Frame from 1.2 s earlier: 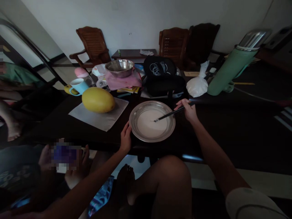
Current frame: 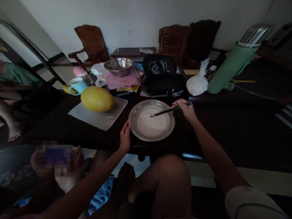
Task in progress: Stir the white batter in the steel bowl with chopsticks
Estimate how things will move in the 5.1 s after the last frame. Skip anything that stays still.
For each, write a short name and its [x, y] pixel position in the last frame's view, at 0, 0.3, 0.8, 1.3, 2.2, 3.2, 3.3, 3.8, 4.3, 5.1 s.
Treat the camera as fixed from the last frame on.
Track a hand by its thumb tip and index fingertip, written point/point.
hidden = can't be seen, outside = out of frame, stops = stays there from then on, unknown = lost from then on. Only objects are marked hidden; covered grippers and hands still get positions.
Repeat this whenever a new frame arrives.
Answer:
pair of black chopsticks: [171, 110] [167, 115] [169, 111] [172, 110] [174, 111] [171, 115] [167, 114] [169, 111] stops

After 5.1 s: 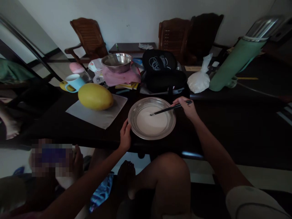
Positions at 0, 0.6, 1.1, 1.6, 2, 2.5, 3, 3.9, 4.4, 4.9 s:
pair of black chopsticks: [171, 108] [174, 112] [168, 114] [168, 111] [168, 110] [171, 109] [176, 109] [177, 111] [171, 113] [169, 110]
right hand: [178, 98]/[174, 103] [181, 97]/[176, 104] [175, 101]/[171, 107] [175, 102]/[171, 106] [175, 102]/[170, 106] [178, 99]/[173, 104] [183, 96]/[177, 103] [184, 95]/[178, 103] [179, 98]/[174, 106] [176, 101]/[171, 105]

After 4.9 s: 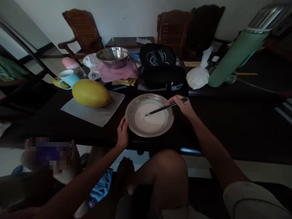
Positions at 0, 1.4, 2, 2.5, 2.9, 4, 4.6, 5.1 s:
pair of black chopsticks: [167, 107] [174, 107] [167, 107] [172, 104] [173, 105] [168, 106] [173, 107] [167, 110]
right hand: [174, 97]/[170, 101] [181, 92]/[175, 100] [175, 96]/[170, 101] [180, 92]/[174, 99] [179, 93]/[174, 99] [175, 96]/[170, 102] [180, 93]/[174, 100] [175, 96]/[170, 103]

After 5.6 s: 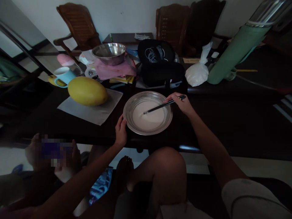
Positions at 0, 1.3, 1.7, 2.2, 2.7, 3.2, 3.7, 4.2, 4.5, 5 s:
pair of black chopsticks: [165, 105] [166, 103] [165, 104] [169, 102] [173, 103] [168, 107] [164, 107] [168, 102] [165, 106] [167, 102]
right hand: [172, 95]/[167, 100] [173, 93]/[168, 99] [172, 94]/[167, 100] [176, 91]/[171, 97] [180, 88]/[173, 96] [174, 93]/[170, 100] [172, 94]/[167, 100] [175, 92]/[170, 98] [172, 93]/[168, 100] [175, 92]/[170, 98]

